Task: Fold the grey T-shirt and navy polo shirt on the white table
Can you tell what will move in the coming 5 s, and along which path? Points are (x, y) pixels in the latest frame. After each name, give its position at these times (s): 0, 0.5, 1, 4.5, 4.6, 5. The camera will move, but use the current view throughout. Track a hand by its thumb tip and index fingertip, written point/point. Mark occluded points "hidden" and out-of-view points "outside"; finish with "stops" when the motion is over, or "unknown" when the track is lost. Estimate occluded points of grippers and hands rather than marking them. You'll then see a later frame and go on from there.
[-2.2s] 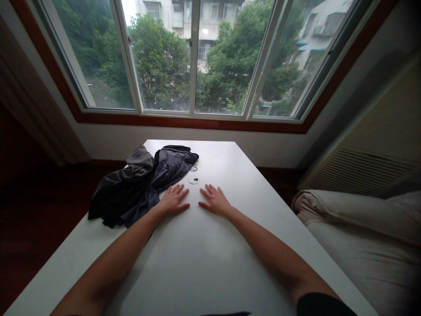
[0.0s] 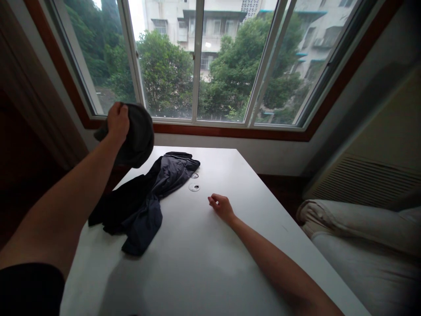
grey printed T-shirt: (132, 135) (216, 233) (217, 233) hidden (227, 225) (213, 243)
right hand: (210, 197)/(212, 205) (231, 184)/(225, 190) (230, 182)/(228, 182) unknown

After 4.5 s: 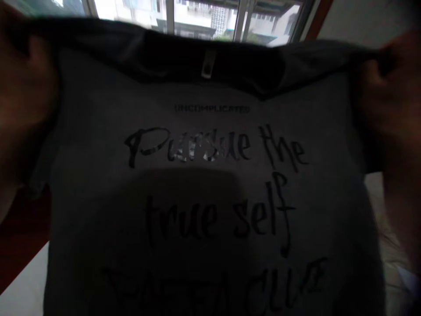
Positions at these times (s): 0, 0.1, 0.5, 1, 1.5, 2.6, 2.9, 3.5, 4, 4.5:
grey printed T-shirt: hidden (204, 218) (195, 240) (194, 217) (197, 224) (202, 223) (201, 226) (201, 223) (199, 224) (197, 224)

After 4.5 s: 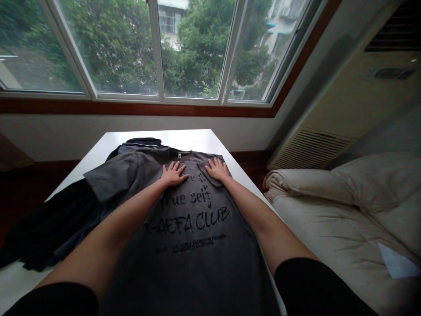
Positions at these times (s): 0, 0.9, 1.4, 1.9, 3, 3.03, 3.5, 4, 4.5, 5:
grey printed T-shirt: (185, 221) (184, 206) (173, 214) (173, 211) (183, 211) (183, 211) (185, 212) (191, 215) (189, 218) (184, 227)
navy polo shirt: (135, 146) (135, 146) (135, 146) (135, 146) (119, 171) (120, 171) (110, 175) stops
left hand: (189, 176)/(185, 166) (162, 159)/(162, 151) (111, 154)/(107, 157) (151, 153)/(154, 153) (130, 158)/(126, 152) (130, 158)/(126, 151) (158, 176)/(158, 168) (168, 195)/(168, 183) outside/(144, 289) outside

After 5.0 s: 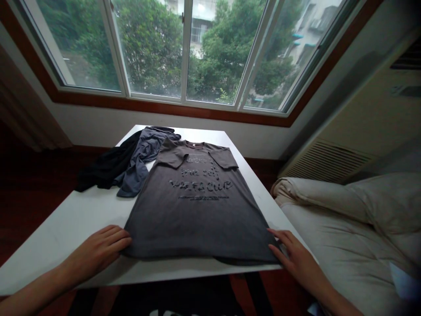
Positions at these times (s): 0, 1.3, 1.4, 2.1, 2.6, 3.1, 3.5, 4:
grey printed T-shirt: (199, 195) (199, 194) (199, 193) (196, 195) (196, 190) (187, 191) (182, 189) (180, 196)
left hand: (123, 245)/(134, 246) (271, 247)/(277, 242) (267, 247)/(273, 244) unknown
right hand: (272, 246)/(269, 230) (237, 158)/(236, 158) (235, 156)/(234, 155) (227, 147)/(227, 149) (227, 139)/(226, 144) (204, 134)/(204, 140) (193, 143)/(192, 143) (189, 152)/(188, 154)

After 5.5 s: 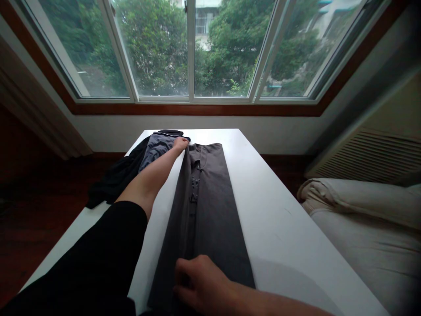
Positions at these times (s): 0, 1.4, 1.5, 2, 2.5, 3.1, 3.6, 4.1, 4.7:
grey printed T-shirt: (204, 211) (204, 211) (204, 211) (204, 211) (203, 216) (206, 229) (211, 229) (208, 193) (207, 192)
right hand: (180, 295)/(180, 289) (273, 312)/(245, 284) outside/(243, 283) (260, 297)/(235, 282) (243, 288)/(230, 278) outside (283, 268)/(269, 250) (224, 170)/(226, 167) (212, 171)/(212, 164)

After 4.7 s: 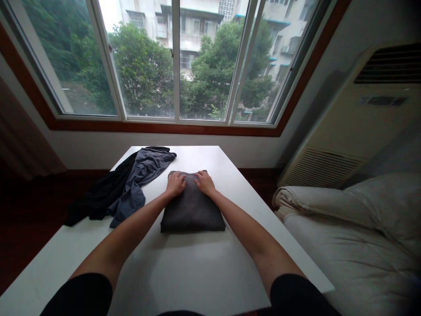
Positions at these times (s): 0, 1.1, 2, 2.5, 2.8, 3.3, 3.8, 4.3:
grey printed T-shirt: (192, 203) (192, 201) (190, 210) (189, 208) (188, 207) (191, 205) (214, 189) (218, 185)
left hand: (185, 182)/(186, 176) (166, 207)/(169, 201) (162, 235)/(159, 241) (179, 252)/(187, 225) (170, 250)/(179, 225) (185, 224)/(191, 205) (212, 202)/(214, 189) (211, 191)/(213, 181)
right hand: (196, 180)/(195, 175) (223, 204)/(219, 202) (230, 229)/(229, 237) (200, 253)/(196, 227) (203, 250)/(199, 226) (192, 227)/(193, 211) (220, 200)/(220, 191) (235, 186)/(237, 181)

